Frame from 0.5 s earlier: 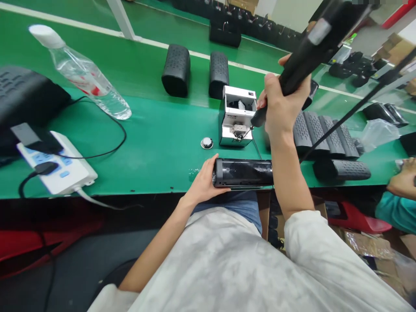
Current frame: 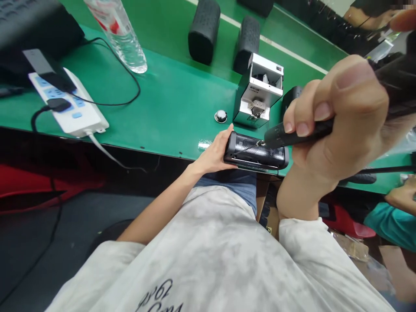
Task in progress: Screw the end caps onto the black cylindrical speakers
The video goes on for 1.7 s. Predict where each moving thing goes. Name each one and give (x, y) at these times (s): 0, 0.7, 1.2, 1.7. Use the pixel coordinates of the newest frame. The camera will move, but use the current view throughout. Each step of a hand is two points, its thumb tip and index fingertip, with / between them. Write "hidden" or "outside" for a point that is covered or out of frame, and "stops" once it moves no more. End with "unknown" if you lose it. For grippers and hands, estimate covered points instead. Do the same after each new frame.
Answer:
black electric screwdriver: (339, 46) (301, 102) (293, 112) (342, 111)
black cylindrical speaker: (256, 153) (243, 153) (241, 151) (255, 153)

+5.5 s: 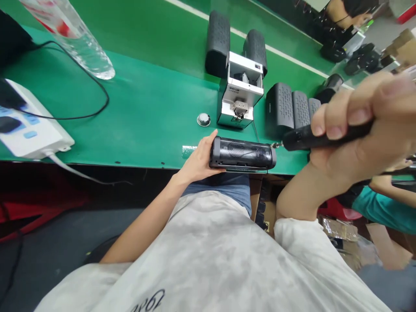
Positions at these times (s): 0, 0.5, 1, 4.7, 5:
black electric screwdriver: hidden hidden (389, 28) (352, 86) (329, 22)

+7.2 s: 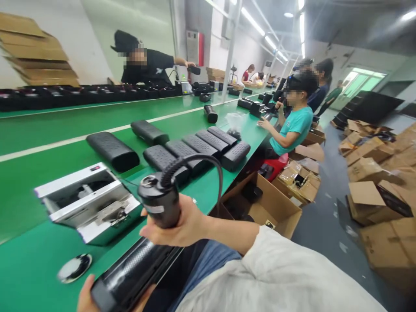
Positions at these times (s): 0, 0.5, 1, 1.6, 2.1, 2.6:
black electric screwdriver: (134, 172) (96, 141) (47, 154) (39, 156) (192, 179) (196, 188)

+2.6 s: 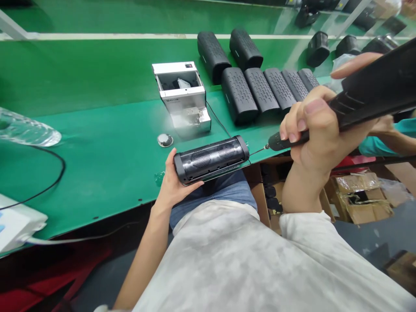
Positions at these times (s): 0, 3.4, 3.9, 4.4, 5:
black electric screwdriver: (344, 106) (264, 142) (264, 144) (268, 141) (285, 142)
black cylindrical speaker: (211, 159) (134, 49) stops
black cylindrical speaker: (213, 56) hidden outside (251, 149) (232, 162)
right hand: (301, 89)/(337, 79) (271, 127)/(259, 130) (268, 124)/(260, 126) (271, 126)/(263, 127) (293, 127)/(282, 128)

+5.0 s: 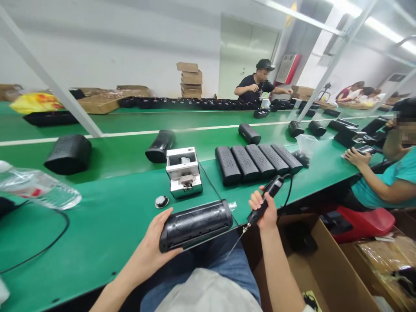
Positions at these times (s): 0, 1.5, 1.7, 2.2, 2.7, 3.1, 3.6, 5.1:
black electric screwdriver: (264, 203) (174, 142) (161, 150) (146, 153) (147, 172) (141, 164) (179, 138) (190, 153)
black cylindrical speaker: (196, 225) (203, 220) (202, 221) (197, 223) (202, 224) (200, 220) stops
left hand: (176, 239)/(173, 209) (190, 248)/(179, 208) (190, 247)/(179, 209) (190, 248)/(178, 210) (191, 255)/(180, 213) (192, 248)/(181, 212) (192, 250)/(176, 206) (192, 250)/(177, 206)
right hand: (266, 189)/(260, 190) (151, 147)/(172, 137) (134, 151)/(158, 137) (120, 172)/(141, 160) (127, 185)/(138, 180) (121, 185)/(137, 170) (157, 147)/(177, 136) (173, 147)/(175, 137)

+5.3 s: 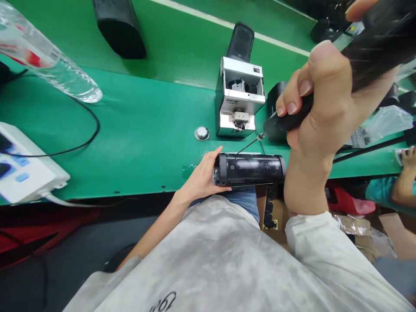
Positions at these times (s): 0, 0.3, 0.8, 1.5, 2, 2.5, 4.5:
black electric screwdriver: (341, 76) (321, 73) (306, 94) (376, 41) (323, 32) (411, 81) (414, 57)
left hand: (231, 189)/(223, 145) (230, 189)/(223, 146) (229, 187)/(225, 151) (230, 187)/(224, 149) (229, 187)/(224, 149) (228, 185)/(223, 149) (222, 187)/(214, 151)
right hand: (319, 46)/(337, 19) (285, 71)/(296, 57) (258, 108)/(269, 97) outside/(388, 2) (288, 27)/(316, 11) (378, 61)/outside (380, 15)/(379, 10)

